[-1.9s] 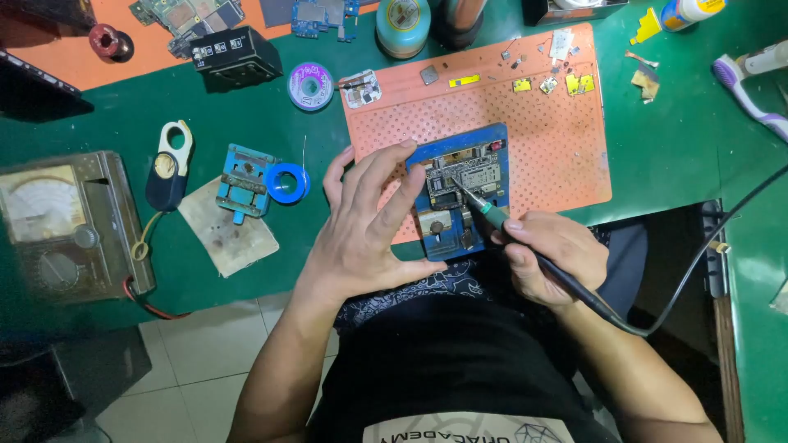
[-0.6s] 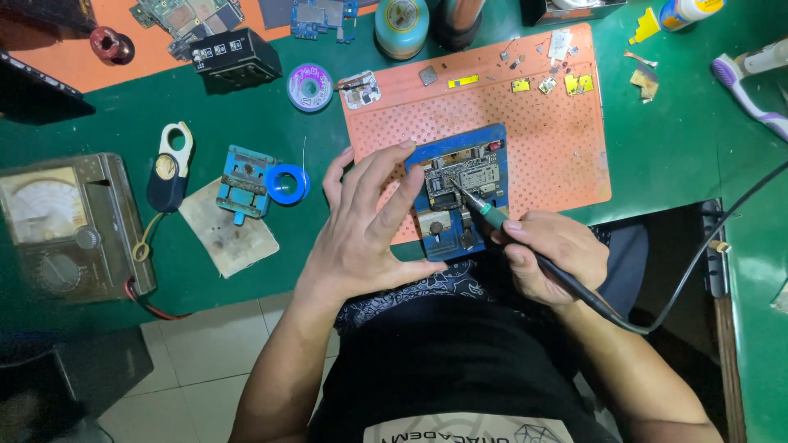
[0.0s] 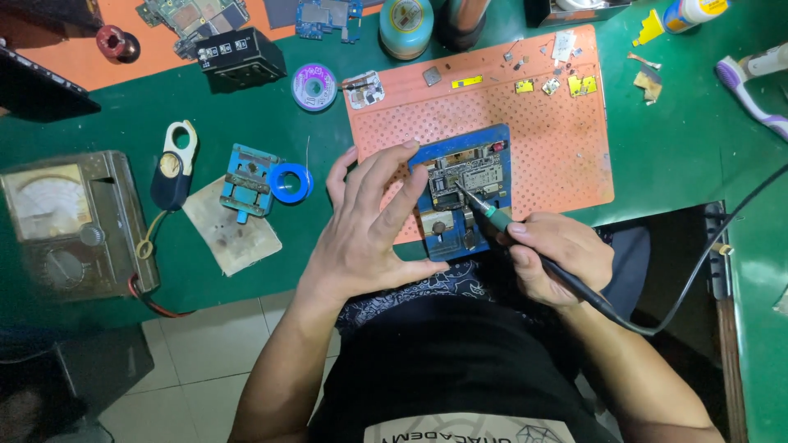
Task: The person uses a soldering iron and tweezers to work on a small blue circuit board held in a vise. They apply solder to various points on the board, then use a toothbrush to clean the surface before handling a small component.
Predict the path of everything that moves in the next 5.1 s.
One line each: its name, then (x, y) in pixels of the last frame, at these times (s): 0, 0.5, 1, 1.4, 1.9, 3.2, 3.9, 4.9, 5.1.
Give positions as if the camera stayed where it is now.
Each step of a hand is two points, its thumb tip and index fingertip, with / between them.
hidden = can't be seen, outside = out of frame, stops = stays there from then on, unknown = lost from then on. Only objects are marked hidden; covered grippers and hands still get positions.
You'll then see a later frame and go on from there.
green-handled soldering iron: (528, 241) (580, 241) (631, 255) (638, 252) (611, 249) (525, 250) stops
blue vise with clamped circuit board: (464, 193) (467, 196) (476, 213) (484, 228) (485, 190) (481, 177) stops
left hand: (455, 268)/(423, 175) (468, 278)/(420, 156) (431, 248)/(511, 141) (474, 278)/(516, 138) (502, 249)/(451, 103) (464, 229)/(397, 150) stops
right hand: (519, 248)/(516, 230) (575, 249)/(576, 228) (631, 266)/(638, 241) (640, 266)/(644, 239) (608, 256)/(614, 233) (510, 257)/(511, 240) stops

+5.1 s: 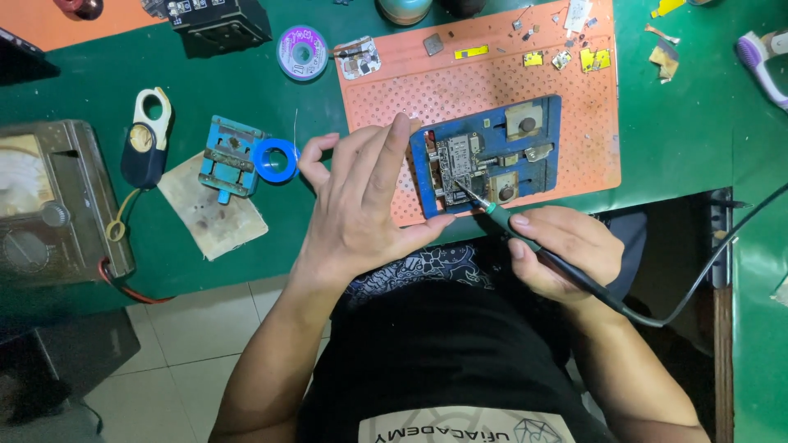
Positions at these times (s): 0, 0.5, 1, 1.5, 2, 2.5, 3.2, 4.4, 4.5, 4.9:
green-handled soldering iron: (531, 236) (538, 236) (584, 239) (609, 247) (595, 256) (550, 243) (540, 237) (545, 238) stops
blue vise with clamped circuit board: (485, 156) (485, 156) (479, 170) (472, 169) (469, 171) (457, 140) stops
left hand: (463, 210)/(398, 124) (462, 212)/(398, 124) (468, 235)/(403, 128) (503, 248)/(422, 148) (440, 254)/(481, 92) (466, 232)/(415, 81) stops
right hand: (514, 242)/(518, 224) (520, 241)/(525, 221) (569, 245)/(573, 222) (595, 254)/(600, 231) (580, 264)/(583, 238) (531, 247)/(537, 229) (521, 244)/(523, 229) (527, 244)/(527, 228) stops

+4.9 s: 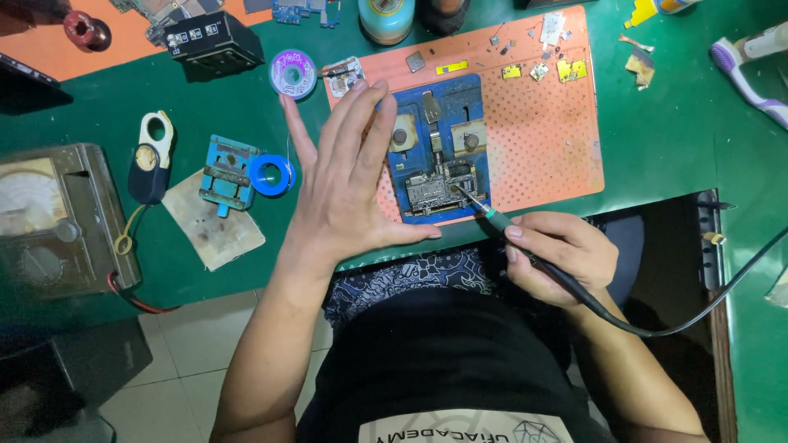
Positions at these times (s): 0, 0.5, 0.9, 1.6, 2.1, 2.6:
green-handled soldering iron: (527, 242) (532, 249) (525, 245) (526, 245) (622, 232) (653, 234)
left hand: (453, 236)/(391, 104) (456, 236)/(393, 109) (455, 236)/(393, 110) (454, 235)/(394, 111) (449, 247)/(394, 102) (450, 262)/(402, 114)
right hand: (510, 247)/(511, 233) (522, 252)/(522, 235) (514, 249)/(513, 233) (520, 250)/(519, 231) (635, 228)/(614, 202) (636, 218)/(637, 194)

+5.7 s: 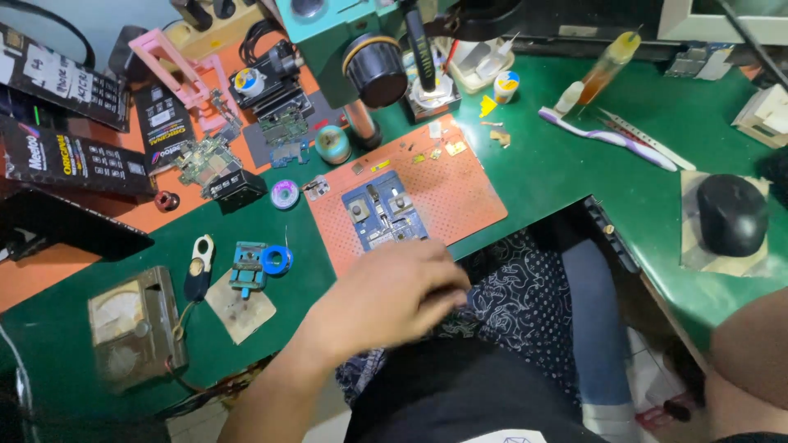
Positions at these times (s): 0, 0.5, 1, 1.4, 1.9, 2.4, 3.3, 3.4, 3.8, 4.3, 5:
green-handled soldering iron: hidden hidden outside (529, 143) (501, 129) (499, 120) (466, 234) (460, 236) (457, 232) (451, 226) (444, 241)
silver tweezers: (646, 139) (657, 156) (614, 204) (351, 333) (318, 331) (314, 323) (365, 295) (362, 294) (368, 319) (362, 319) (363, 294)
short strip of copper desoldering wick: (492, 123) (492, 123) (492, 123) (492, 123) hidden hidden (440, 267) (437, 267) (431, 270) (388, 256) (386, 237)
left hand: (462, 298)/(464, 292) (627, 139)/(644, 129) (613, 207)/(627, 201) (378, 318)/(370, 303) (351, 321)/(345, 303) (352, 312)/(348, 295) (391, 294)/(370, 284) (390, 293)/(369, 283) (393, 308)/(377, 311) (373, 301)/(365, 300) (376, 276)/(363, 273)

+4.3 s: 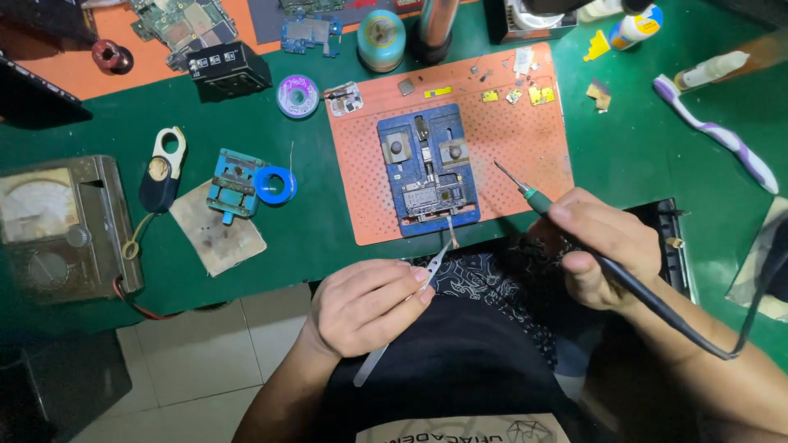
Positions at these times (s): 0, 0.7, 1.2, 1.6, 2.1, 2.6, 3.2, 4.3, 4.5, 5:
green-handled soldering iron: (569, 228) (526, 229) (512, 222) (508, 220) stops
silver tweezers: (406, 308) (404, 264) (407, 255) stops
short strip of copper desoldering wick: (452, 233) (445, 198) (444, 194) stops
left hand: (429, 292)/(425, 295) (429, 253)/(418, 250) (431, 248)/(421, 244) (429, 250)/(422, 246) (427, 247)/(419, 244) stops
right hand: (576, 266)/(554, 214) (502, 238)/(498, 216) (487, 231)/(484, 210) (484, 229)/(477, 210) (485, 228)/(478, 216) (482, 223)/(476, 211) (486, 222)/(477, 212) (483, 225)/(476, 211) stops

